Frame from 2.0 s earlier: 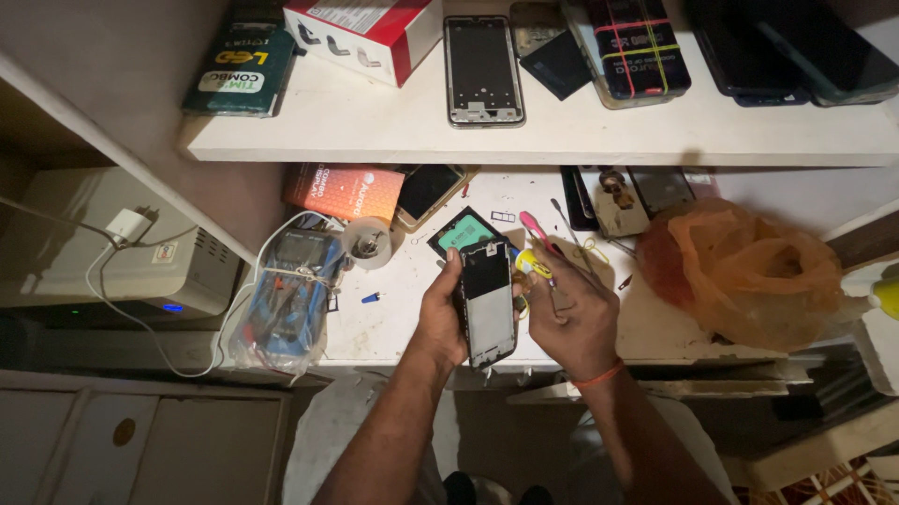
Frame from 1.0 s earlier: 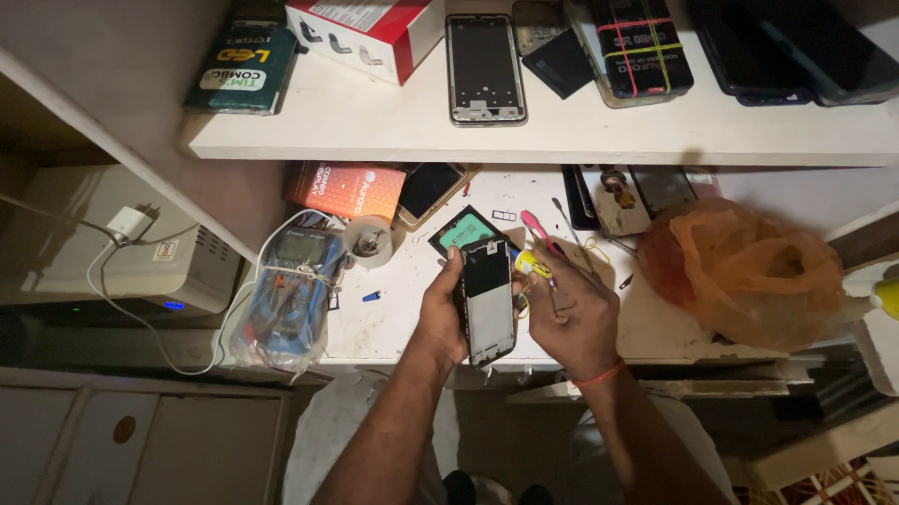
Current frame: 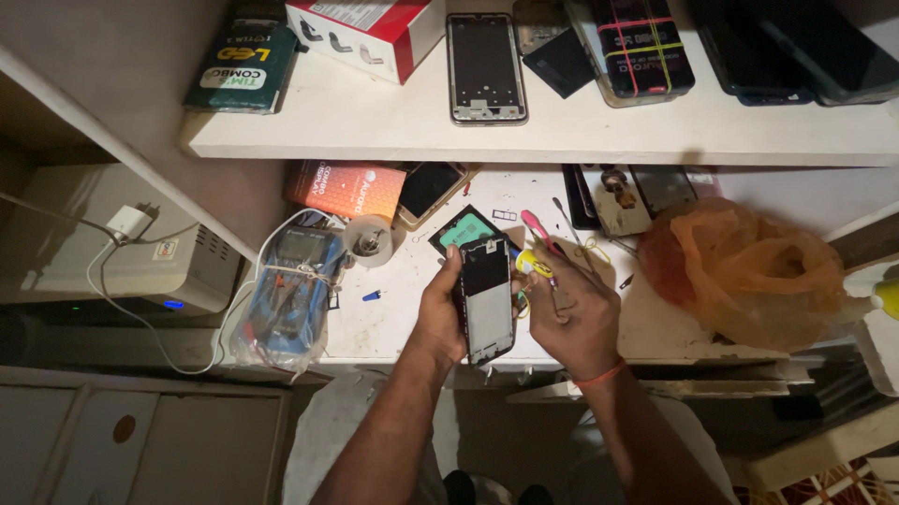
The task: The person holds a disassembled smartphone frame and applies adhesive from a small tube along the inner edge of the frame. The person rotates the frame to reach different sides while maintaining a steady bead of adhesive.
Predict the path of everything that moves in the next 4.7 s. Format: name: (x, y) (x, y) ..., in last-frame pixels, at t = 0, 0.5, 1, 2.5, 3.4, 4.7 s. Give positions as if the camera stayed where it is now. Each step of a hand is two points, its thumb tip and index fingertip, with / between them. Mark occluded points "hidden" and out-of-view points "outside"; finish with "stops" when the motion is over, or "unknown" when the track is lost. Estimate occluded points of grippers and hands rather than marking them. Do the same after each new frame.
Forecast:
left hand: (449, 245)/(507, 260) (447, 244)/(505, 260) (445, 245)/(500, 257) (443, 243)/(497, 254) stops
right hand: (537, 276)/(539, 245) (531, 276)/(536, 245) (531, 277)/(533, 248) (531, 280)/(530, 253) (530, 281)/(530, 253) (530, 285)/(528, 259)

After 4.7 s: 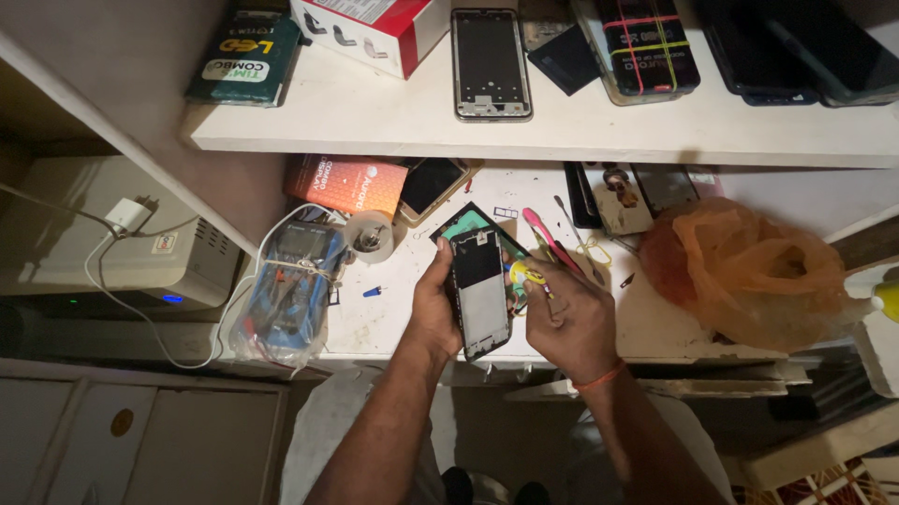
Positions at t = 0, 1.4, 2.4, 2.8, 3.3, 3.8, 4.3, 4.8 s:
right hand: (531, 283)/(530, 257) (531, 288)/(526, 260) (537, 288)/(529, 259) (541, 290)/(529, 261) (535, 287)/(527, 263) (542, 293)/(527, 264) stops

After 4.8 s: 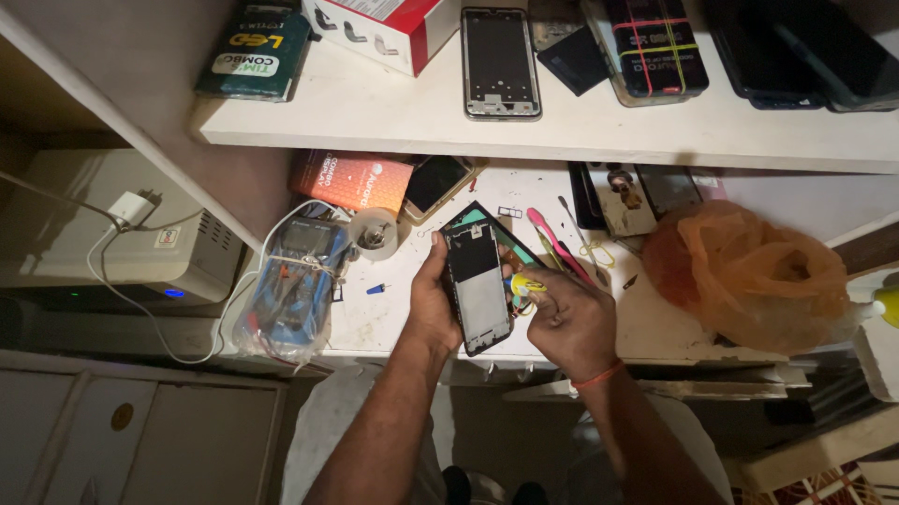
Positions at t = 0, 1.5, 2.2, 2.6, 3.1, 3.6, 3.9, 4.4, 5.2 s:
left hand: (430, 231)/(494, 245) (428, 232)/(483, 234) (426, 231)/(483, 233) (423, 231)/(479, 233) (423, 233)/(475, 232) stops
right hand: (546, 298)/(527, 266) (544, 303)/(524, 273) (545, 306)/(523, 271) (539, 304)/(521, 276) (542, 308)/(522, 277) stops

